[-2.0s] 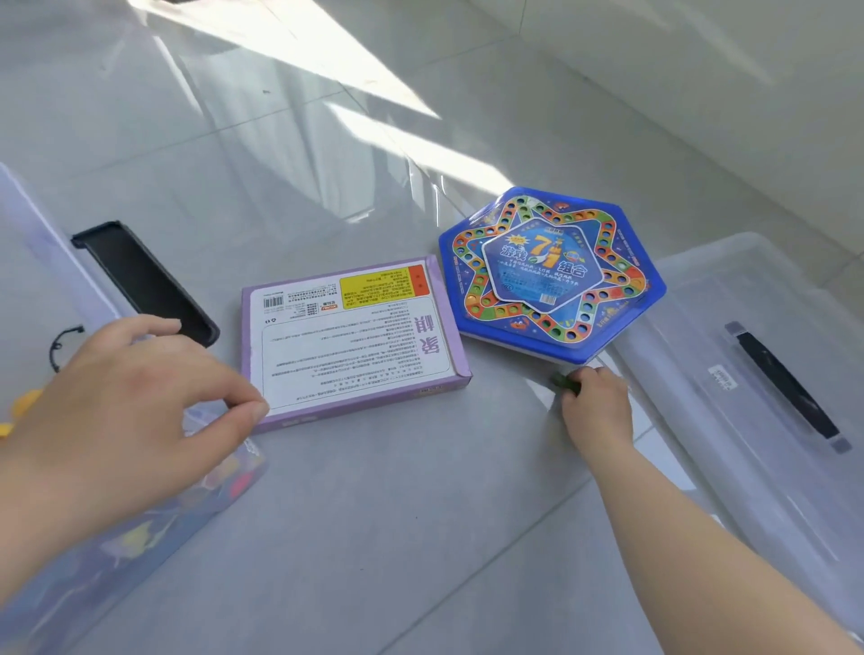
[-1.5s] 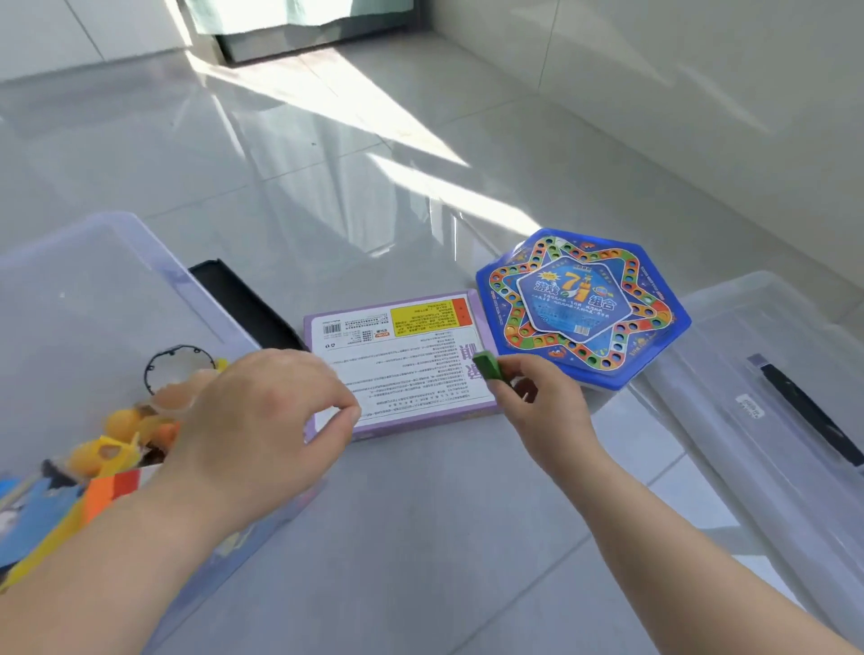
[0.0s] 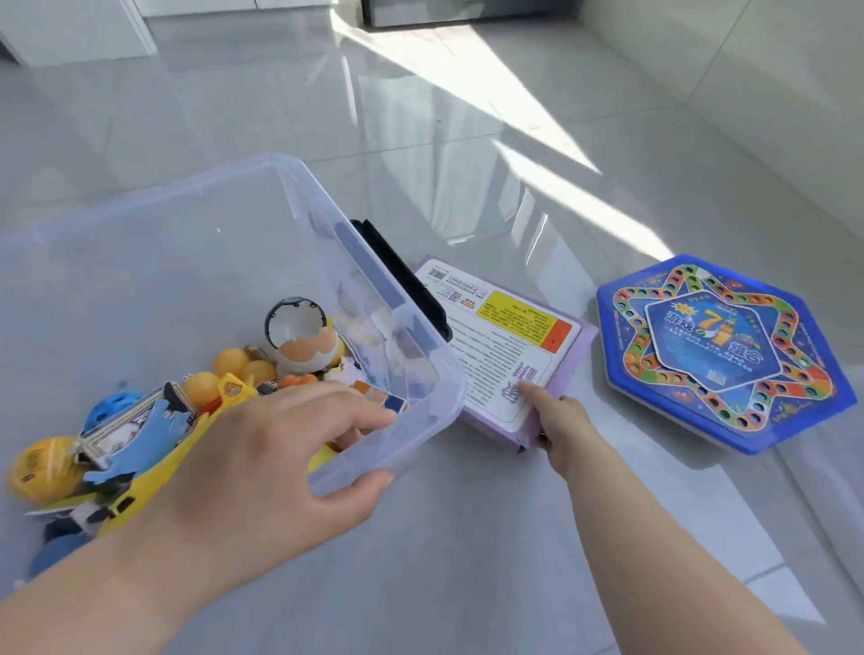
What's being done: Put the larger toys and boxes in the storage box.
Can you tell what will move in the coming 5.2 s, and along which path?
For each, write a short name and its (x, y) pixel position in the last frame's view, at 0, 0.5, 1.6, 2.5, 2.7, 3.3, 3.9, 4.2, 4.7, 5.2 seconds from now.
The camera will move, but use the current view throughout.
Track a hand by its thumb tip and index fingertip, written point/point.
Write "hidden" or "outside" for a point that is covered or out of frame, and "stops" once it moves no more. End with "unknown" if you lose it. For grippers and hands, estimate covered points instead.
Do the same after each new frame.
purple cardboard game box: (497, 346) (554, 309) (226, 336) (125, 451) (117, 446) (156, 409) stops
blue hexagonal board game case: (715, 346) (715, 346) (715, 346) (715, 346) (715, 346) (715, 346) (701, 344) (727, 306) (587, 150) (155, 359)
left hand: (384, 481)/(401, 444) (389, 479)/(399, 436) outside/(29, 374) (104, 477)/(155, 374) (79, 484)/(148, 374) (505, 415)/(493, 297) (479, 389)/(475, 318) (477, 382)/(487, 296) (105, 325)/(152, 264) outside
right hand: (517, 385)/(517, 391) (595, 334)/(599, 320) (299, 272)/(296, 257) (168, 428)/(169, 374) (160, 327)/(159, 298) (728, 447)/(744, 449) (746, 400)/(752, 408) (793, 371)/(805, 366) (764, 165)/(706, 161) (266, 263)/(242, 271)

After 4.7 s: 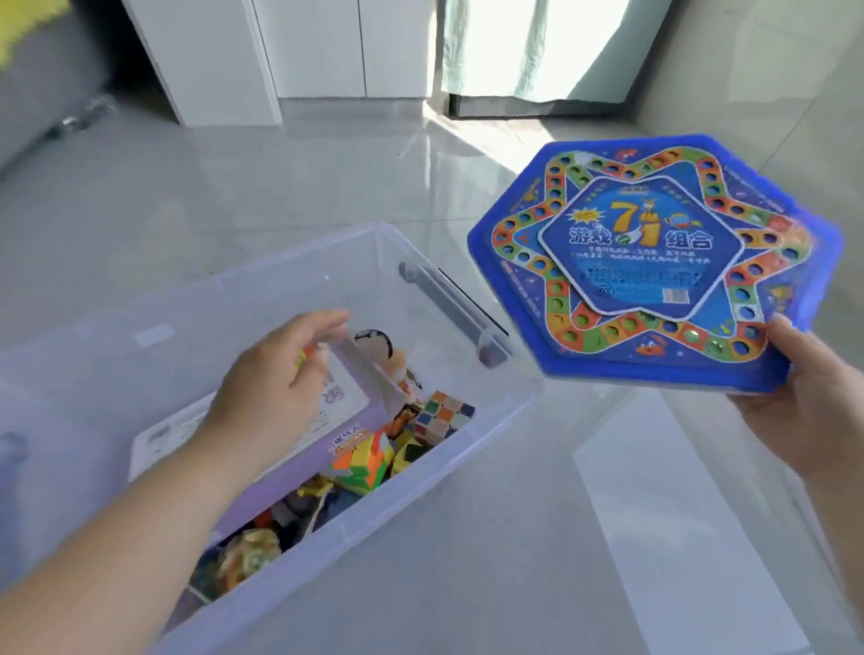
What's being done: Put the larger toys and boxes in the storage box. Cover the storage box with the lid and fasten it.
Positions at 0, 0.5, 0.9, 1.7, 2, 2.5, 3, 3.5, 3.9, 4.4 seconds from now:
blue hexagonal board game case: (648, 257) (323, 372) (242, 407) (265, 419) (265, 435) (266, 438) (268, 437) (452, 397) stops
left hand: (319, 343)/(350, 307) (161, 323)/(138, 318) (158, 310)/(130, 254) (229, 279)/(201, 238) (291, 288)/(268, 241) (284, 340)/(261, 274) (287, 356)/(281, 289) (550, 388)/(482, 313) (695, 507)/(630, 376) outside
right hand: (776, 299)/(740, 284) (420, 315)/(406, 318) (383, 411)/(413, 420) (360, 404)/(377, 393) (352, 354)/(394, 365) (366, 368)/(379, 346) (399, 327)/(404, 305) (726, 518)/(697, 503) outside outside

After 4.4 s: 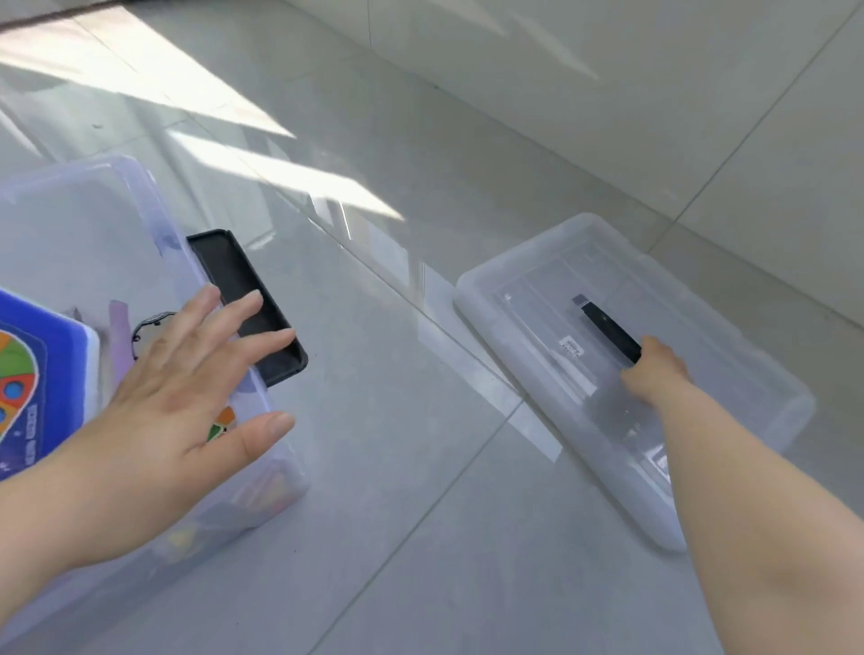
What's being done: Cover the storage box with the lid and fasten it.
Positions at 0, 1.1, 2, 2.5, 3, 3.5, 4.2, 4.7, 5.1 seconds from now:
clear plastic lid with black handle: (624, 358) hidden outside outside outside outside outside outside outside
left hand: (291, 406)/(325, 328) outside outside outside outside outside outside outside outside
right hand: (633, 375)/(635, 353) (288, 184)/(220, 142) outside outside outside outside outside (46, 182)/(95, 122) (94, 195)/(194, 171)

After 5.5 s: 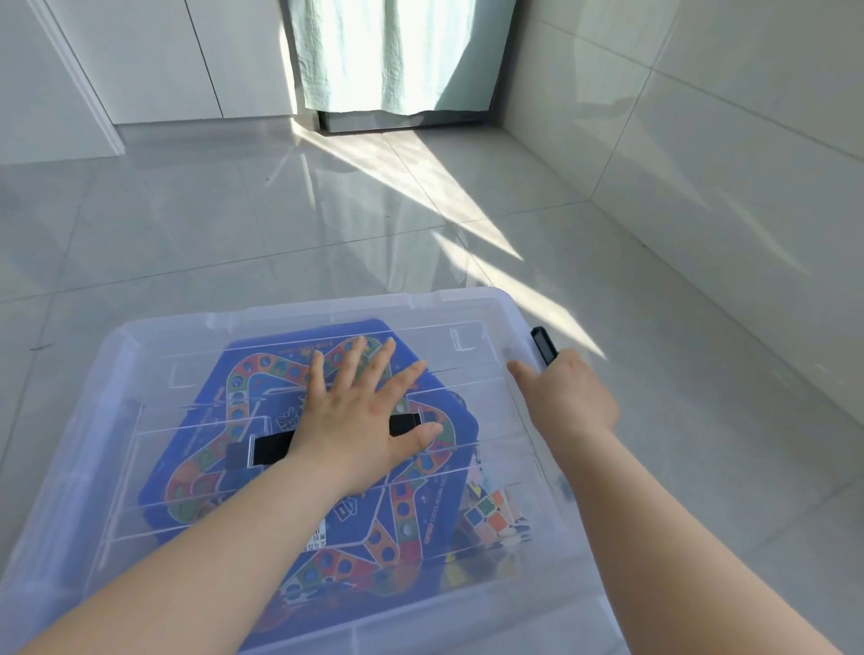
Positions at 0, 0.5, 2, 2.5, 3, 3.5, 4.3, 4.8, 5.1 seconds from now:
clear plastic lid with black handle: (331, 456) (339, 459) (348, 447) (343, 458) (374, 534) hidden hidden hidden outside
clear plastic storage box with black latches: (331, 493) (331, 493) (331, 493) (341, 499) (372, 567) hidden hidden hidden outside
left hand: (437, 424)/(422, 345) (407, 370)/(398, 363) (15, 467)/(72, 482) (81, 445)/(103, 478) (60, 556)/(71, 473) unknown
right hand: (516, 356)/(551, 373) (440, 358)/(446, 294) (421, 355)/(445, 329) (528, 369)/(537, 400) (599, 473)/(595, 461) unknown

